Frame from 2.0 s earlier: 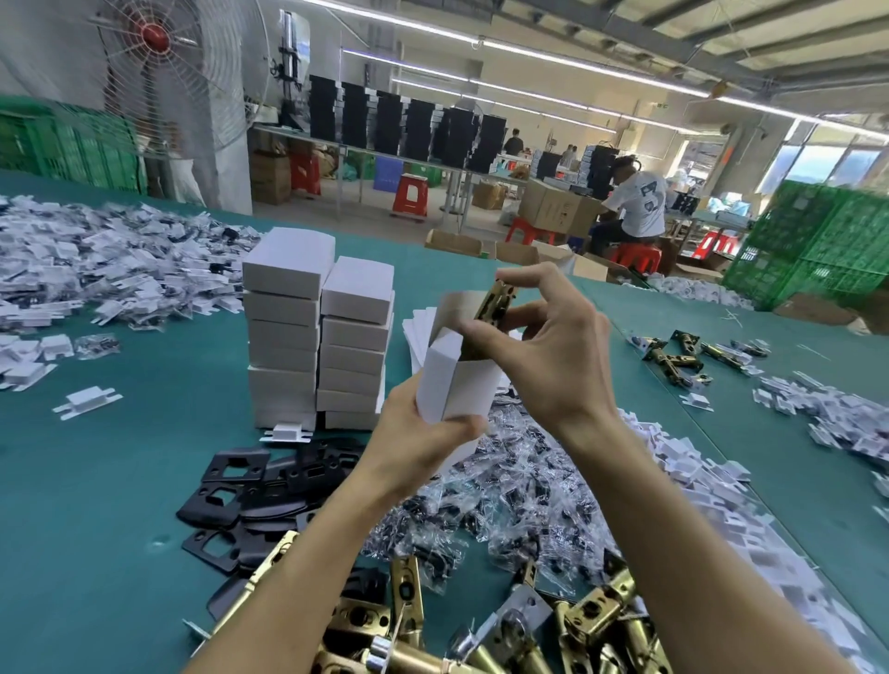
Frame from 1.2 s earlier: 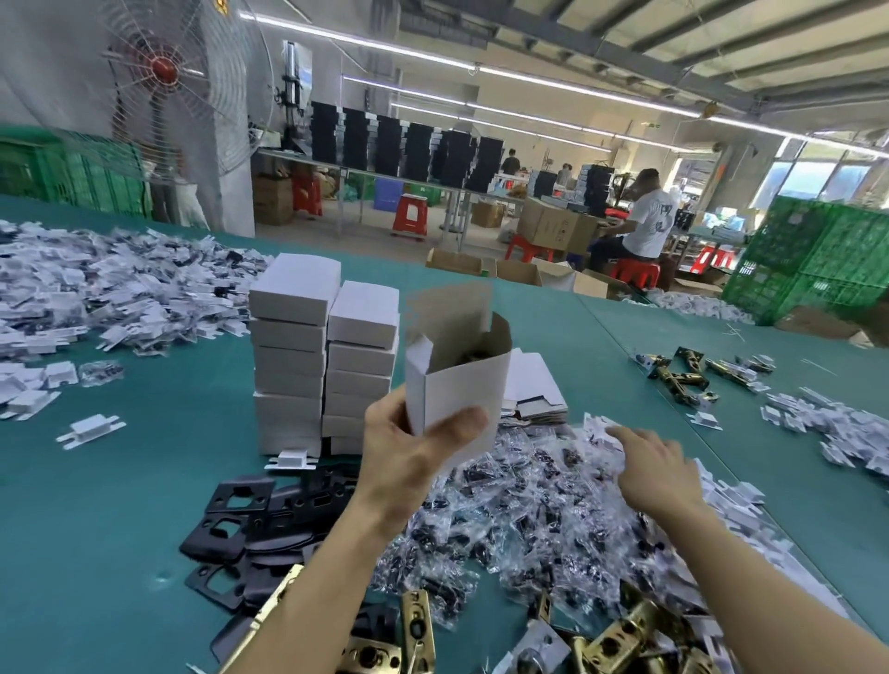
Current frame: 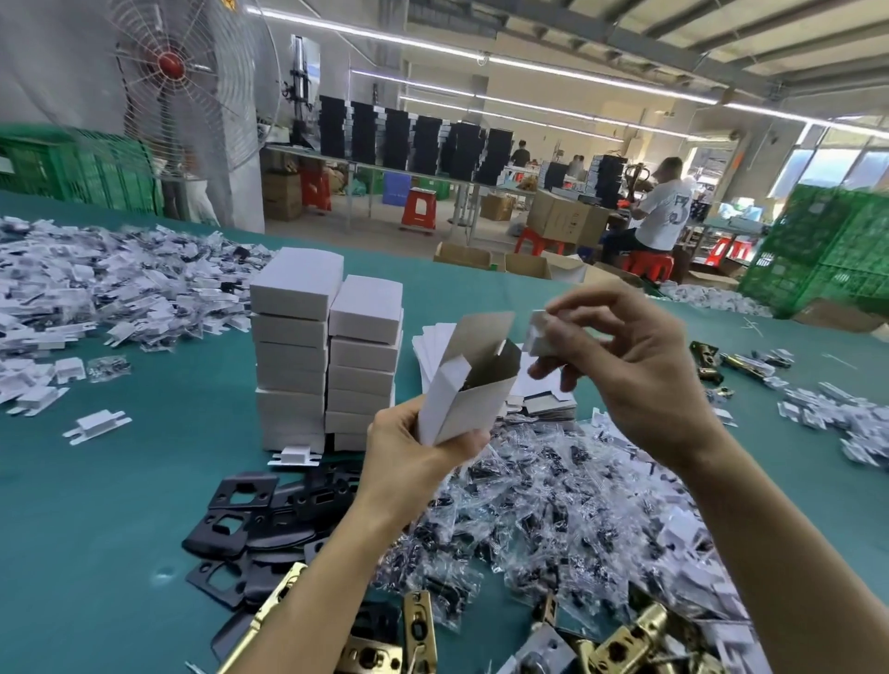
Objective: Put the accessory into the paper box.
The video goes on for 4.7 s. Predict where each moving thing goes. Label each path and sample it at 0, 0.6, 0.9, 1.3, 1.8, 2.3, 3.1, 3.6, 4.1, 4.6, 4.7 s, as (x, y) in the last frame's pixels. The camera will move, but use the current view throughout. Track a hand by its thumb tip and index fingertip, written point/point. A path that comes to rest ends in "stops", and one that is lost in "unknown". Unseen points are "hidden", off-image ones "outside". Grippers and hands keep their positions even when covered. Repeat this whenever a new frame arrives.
white paper box: (469, 389) (475, 395) (471, 399) (478, 402) (473, 400) (482, 406) (408, 335) (413, 334) (450, 368) (451, 378) (449, 380)
brass lock cylinder: hidden hidden hidden hidden hidden hidden hidden hidden (465, 357) (458, 379) hidden
small white plastic insert: (536, 333) (497, 373) hidden hidden hidden hidden hidden hidden hidden hidden hidden
black strike plate: hidden hidden hidden hidden hidden hidden hidden hidden (512, 305) (473, 346) (462, 356)
left hand: (493, 437)/(476, 418) (501, 442)/(489, 417) (498, 431)/(482, 415) (501, 432)/(489, 408) (497, 421)/(485, 393) (493, 433)/(481, 404) (434, 367)/(408, 354) (442, 370)/(417, 354) (475, 407)/(451, 380) (476, 422)/(458, 388) (477, 421)/(459, 389)
right hand: (548, 327)/(547, 313) (501, 372)/(494, 370) (523, 357)/(512, 369) (536, 353)/(523, 355) (516, 350)/(501, 341) (508, 375)/(498, 400) (365, 497)/(366, 491) (369, 460)/(360, 447) (542, 299)/(531, 273) (494, 333)/(474, 316) (479, 342)/(461, 328)

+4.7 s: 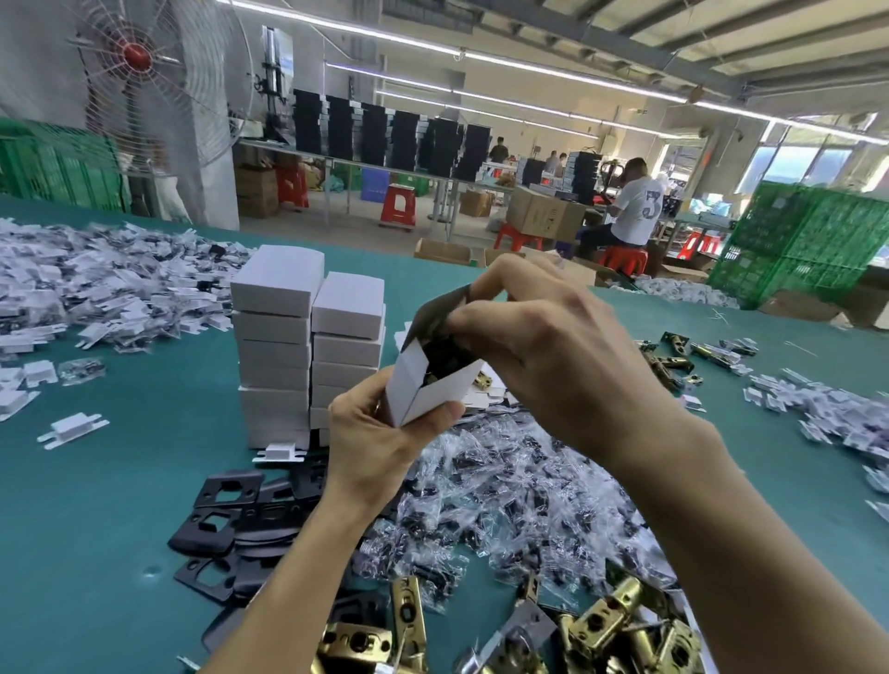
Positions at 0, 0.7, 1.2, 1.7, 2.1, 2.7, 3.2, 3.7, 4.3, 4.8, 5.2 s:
white paper box: (432, 372) (420, 375) (418, 364) (430, 375) (453, 388) (455, 396) (459, 402) (472, 433) (482, 488) stops
small clear bag of screws: hidden hidden hidden (533, 431) (472, 352) (466, 367) (471, 367) (482, 383) hidden hidden hidden
left hand: (459, 411)/(442, 380) (443, 401)/(420, 380) (444, 390)/(422, 366) (454, 401)/(434, 375) (474, 420)/(469, 391) (478, 424)/(472, 388) (480, 423)/(476, 393) (492, 443)/(480, 402) (501, 465)/(496, 439) (482, 465)/(476, 447) (487, 449)/(454, 433)
right hand: (460, 334)/(442, 321) (530, 343)/(507, 342) (529, 491)/(526, 483) (527, 435)/(538, 431) (487, 346)/(488, 331) (477, 357)/(474, 378) (485, 377)/(473, 349) (508, 404)/(495, 390) (500, 460)/(486, 452) (519, 429)/(508, 418) (506, 448)/(498, 428)

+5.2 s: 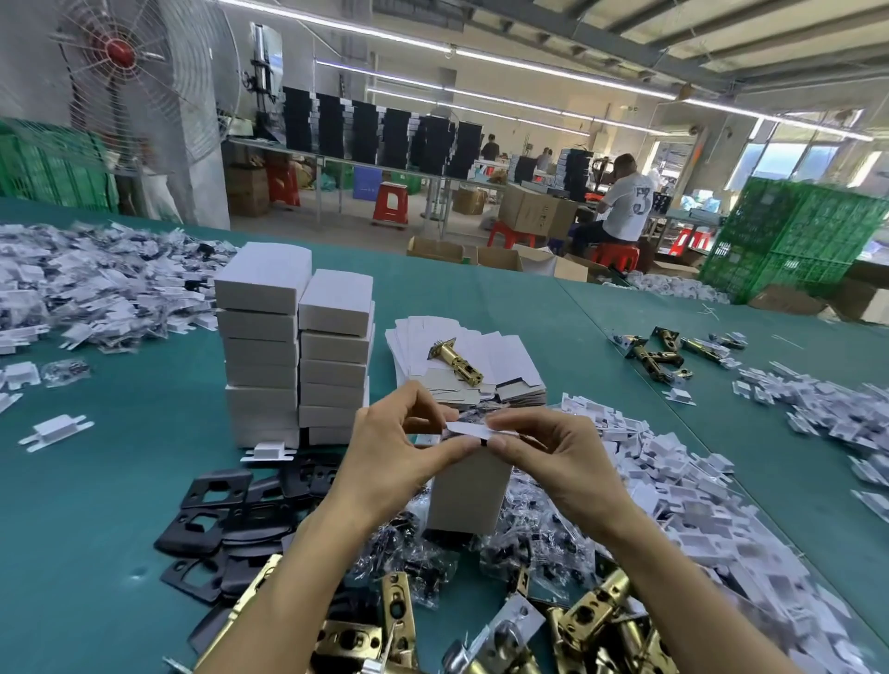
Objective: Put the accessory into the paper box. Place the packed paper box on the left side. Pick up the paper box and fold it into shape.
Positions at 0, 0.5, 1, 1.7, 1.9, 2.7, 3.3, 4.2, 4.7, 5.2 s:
white paper box: (469, 481) (469, 483) (468, 488) (459, 380) (437, 349) (333, 279) stops
brass lock cylinder: (457, 361) (457, 361) (457, 361) (457, 361) (457, 361) (457, 361) (452, 357) (499, 343) (468, 337) (455, 362)
white paper box: hidden hidden hidden hidden hidden hidden hidden (437, 344) (431, 324) (457, 326)
left hand: (475, 444)/(443, 429) (472, 432)/(470, 421) (472, 459)/(457, 451) (454, 378)/(421, 370) (410, 344)/(395, 352) (363, 292)/(311, 306) (418, 367)/(412, 378) (435, 369)/(439, 366) (407, 351)/(412, 344) (425, 343)/(424, 360)
right hand: (494, 443)/(487, 423) (493, 446)/(495, 431) (487, 469)/(487, 453) (501, 365)/(498, 359) (480, 338)/(478, 319) (470, 427)/(462, 416) (475, 392)/(461, 373) (498, 363)/(493, 351) (482, 359)/(466, 349) (476, 352)/(458, 347)

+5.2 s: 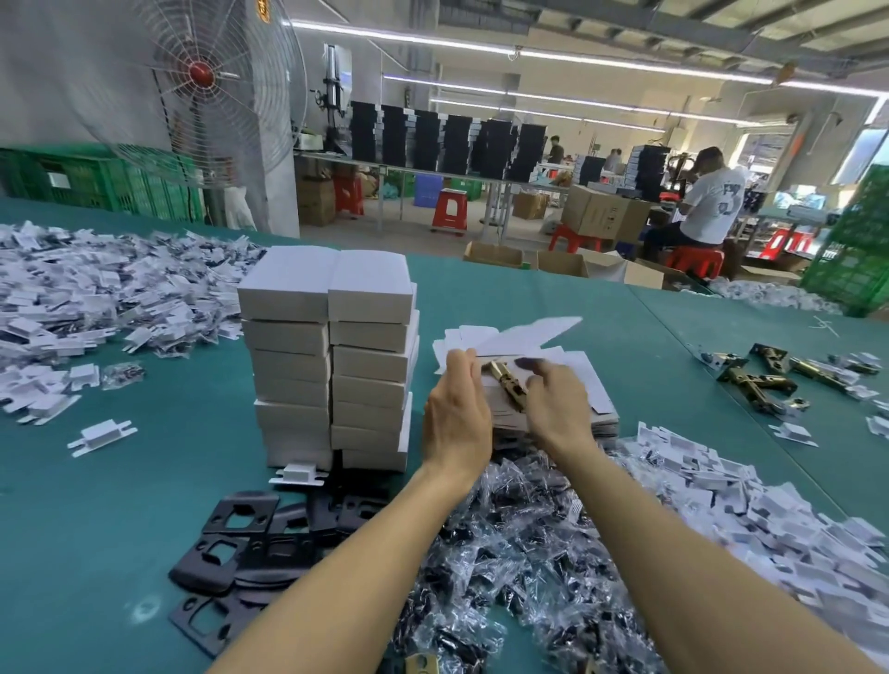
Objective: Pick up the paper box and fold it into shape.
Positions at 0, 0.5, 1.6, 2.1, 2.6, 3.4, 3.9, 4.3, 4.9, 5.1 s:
brass lock cylinder: (508, 384) hidden (476, 426) stops
white paper box: (511, 341) (559, 380) (439, 528) (437, 521) (498, 535) (524, 526) (493, 541) (507, 516) (525, 469) (520, 475)
left hand: (473, 360)/(471, 379) (588, 455)/(499, 351) (496, 493)/(535, 424) (449, 435)/(544, 459) (477, 403)/(503, 419) (556, 471)/(545, 409) (494, 434)/(490, 463) (542, 493)/(515, 424) (568, 525)/(514, 406) (572, 520)/(517, 393)
right hand: (534, 371)/(513, 364) (566, 383)/(572, 364) (488, 502)/(511, 484) (512, 473)/(526, 389) (565, 444)/(541, 416) (569, 456)/(550, 447) (510, 489)/(508, 473) (533, 480)/(583, 387) (564, 424)/(561, 441) (537, 459)/(541, 444)

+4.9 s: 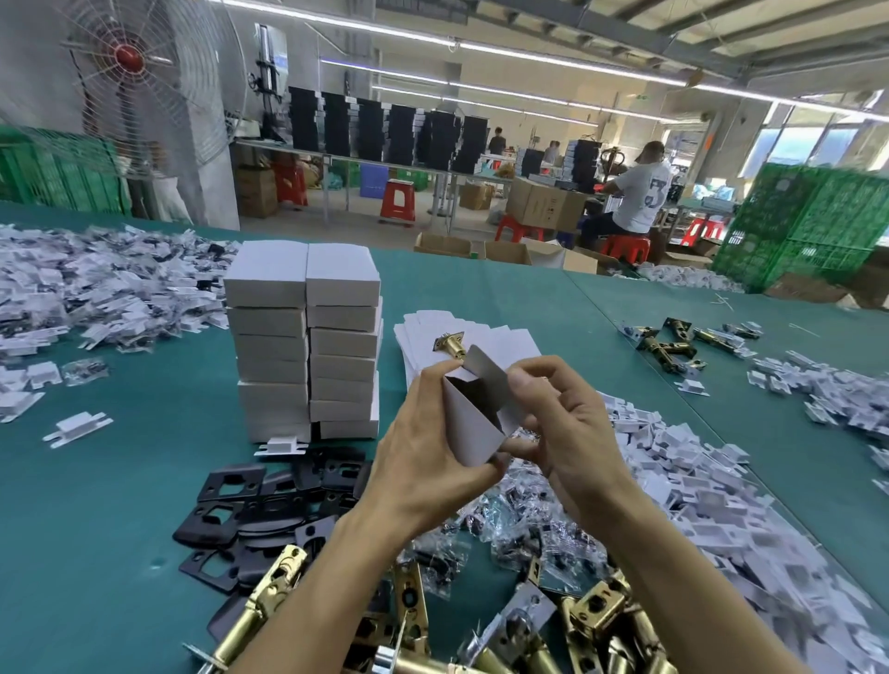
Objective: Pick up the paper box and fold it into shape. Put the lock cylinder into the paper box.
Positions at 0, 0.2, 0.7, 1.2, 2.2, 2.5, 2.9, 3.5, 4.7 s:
white paper box: (479, 410) (475, 414) (478, 416) (466, 407) (472, 415) (476, 420) (493, 390) (416, 369) (470, 430)
brass lock cylinder: (520, 624) (520, 624) (520, 624) (520, 624) (520, 624) (520, 624) (520, 624) (520, 624) (506, 335)
left hand: (513, 452)/(469, 366) (516, 446)/(470, 354) (510, 450)/(470, 347) (510, 436)/(463, 347) (505, 444)/(474, 344) (508, 437)/(470, 378) (527, 434)/(464, 340) (470, 372)/(423, 320) (483, 461)/(483, 426)
right hand: (506, 371)/(504, 384) (487, 399)/(490, 388) (491, 397)/(499, 402) (496, 398)/(474, 369) (498, 416)/(494, 407) (479, 436)/(478, 397) (517, 403)/(531, 359) (488, 492)/(496, 489) (522, 323)/(520, 276)

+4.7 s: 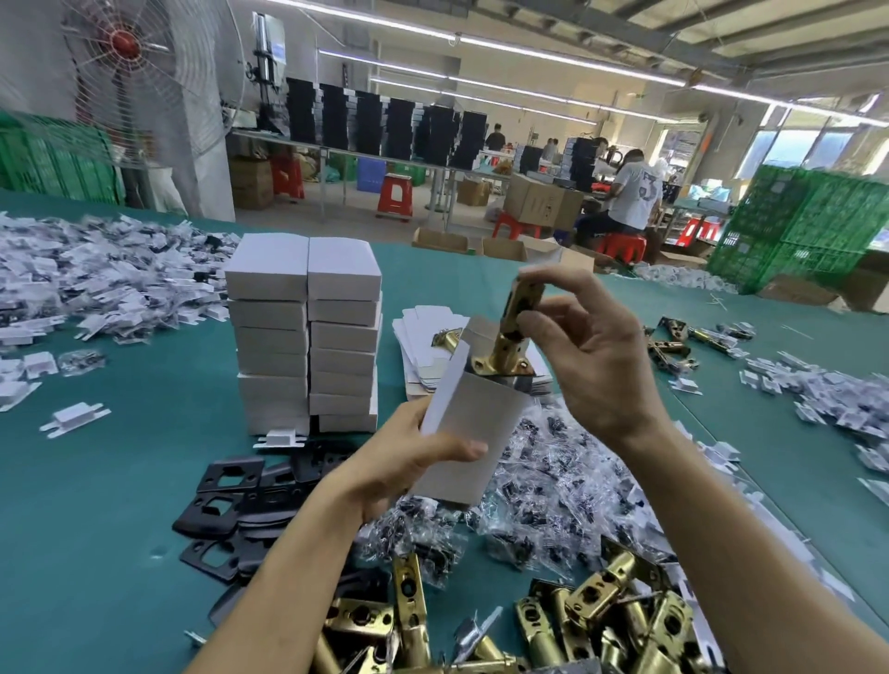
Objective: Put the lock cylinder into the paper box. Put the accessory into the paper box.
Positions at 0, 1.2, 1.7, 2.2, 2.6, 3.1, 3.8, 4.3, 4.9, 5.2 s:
white paper box: (469, 424) (435, 353) (439, 348) (466, 373) (470, 377) (470, 379) (393, 317) (396, 326) (441, 356) (443, 366)
small white plastic insert: hidden hidden hidden (574, 313) (502, 330) hidden hidden hidden hidden hidden
black strike plate: hidden hidden hidden hidden hidden hidden hidden hidden (531, 294) (450, 346)
left hand: (482, 455)/(482, 421) (474, 405)/(460, 361) (479, 408)/(468, 383) (484, 425)/(470, 416) (491, 429)/(476, 416) (495, 429)/(481, 407) (411, 359)/(393, 359) (422, 356)/(405, 349) (460, 408)/(446, 374) (464, 425)/(456, 394)
right hand: (523, 319)/(522, 273) (652, 430)/(631, 418) (641, 481)/(646, 476) (566, 324)/(588, 275) (507, 352)/(502, 332) (499, 366)/(489, 351) (382, 471)/(362, 450) (395, 452)/(382, 461) (542, 296)/(541, 265) (455, 332)/(446, 326)

